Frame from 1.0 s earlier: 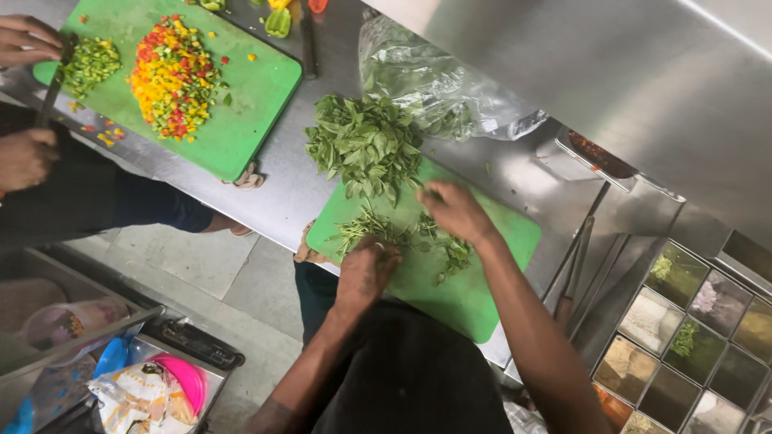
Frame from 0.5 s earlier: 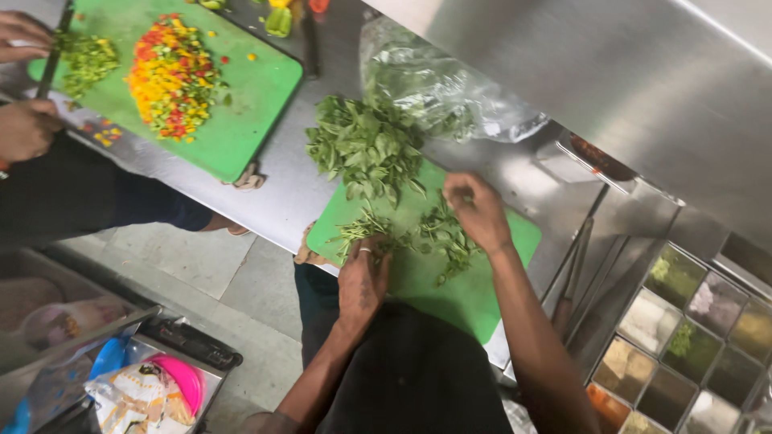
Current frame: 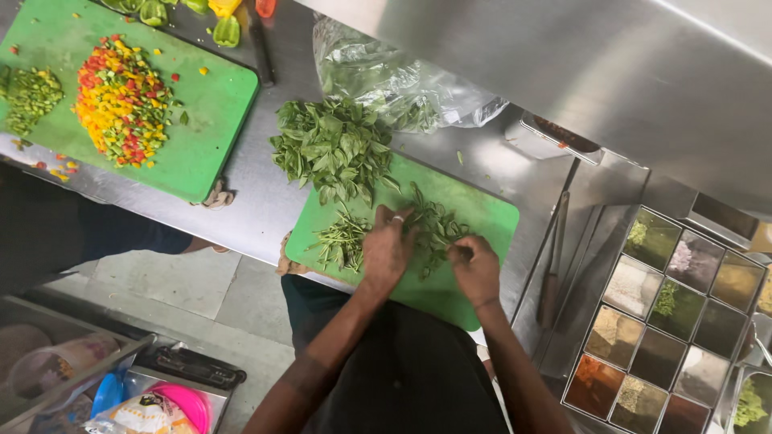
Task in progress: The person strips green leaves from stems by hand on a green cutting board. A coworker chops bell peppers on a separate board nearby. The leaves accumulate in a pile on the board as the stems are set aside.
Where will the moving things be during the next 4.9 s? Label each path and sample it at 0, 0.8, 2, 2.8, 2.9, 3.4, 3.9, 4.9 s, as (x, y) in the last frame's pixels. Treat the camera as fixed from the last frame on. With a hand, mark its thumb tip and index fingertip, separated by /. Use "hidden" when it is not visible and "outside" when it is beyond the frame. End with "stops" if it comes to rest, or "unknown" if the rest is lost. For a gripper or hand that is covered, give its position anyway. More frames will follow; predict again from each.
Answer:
small bunch of leafy sprigs: (435, 231) (423, 236) (435, 235) (437, 240) (434, 238) (424, 230) (406, 224) hidden
left hand: (414, 229)/(410, 211) (409, 233)/(414, 226) (375, 264)/(364, 268) (424, 265)/(411, 241) (436, 268)/(420, 235) (412, 237)/(410, 230) (394, 224)/(392, 213) (341, 235)/(322, 214)
right hand: (450, 247)/(456, 245) (441, 217)/(435, 205) (482, 224)/(475, 236) (487, 235)/(483, 230) (483, 233)/(484, 223) (460, 236)/(465, 230) (416, 232)/(417, 201) (399, 193)/(395, 154)

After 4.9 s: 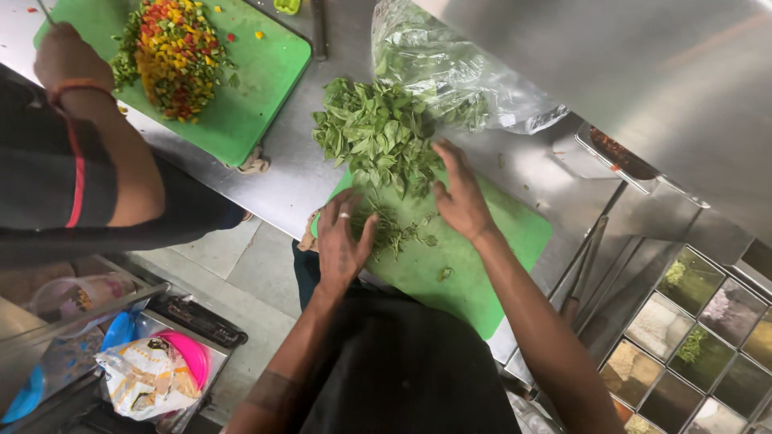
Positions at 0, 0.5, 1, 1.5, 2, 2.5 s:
bunch of bare green stems: (384, 229) (395, 232) (401, 234) (383, 235) (388, 225) (391, 226)
left hand: (373, 217)/(357, 193) (380, 224)/(372, 196) (387, 235)/(394, 218) (361, 233)/(366, 212) (370, 232)/(368, 208) (352, 252)/(343, 229)
right hand: (435, 184)/(438, 144) (412, 246)/(444, 209) (394, 255)/(411, 213) (379, 246)/(386, 211) (388, 232)/(406, 182) (391, 225)/(389, 191)

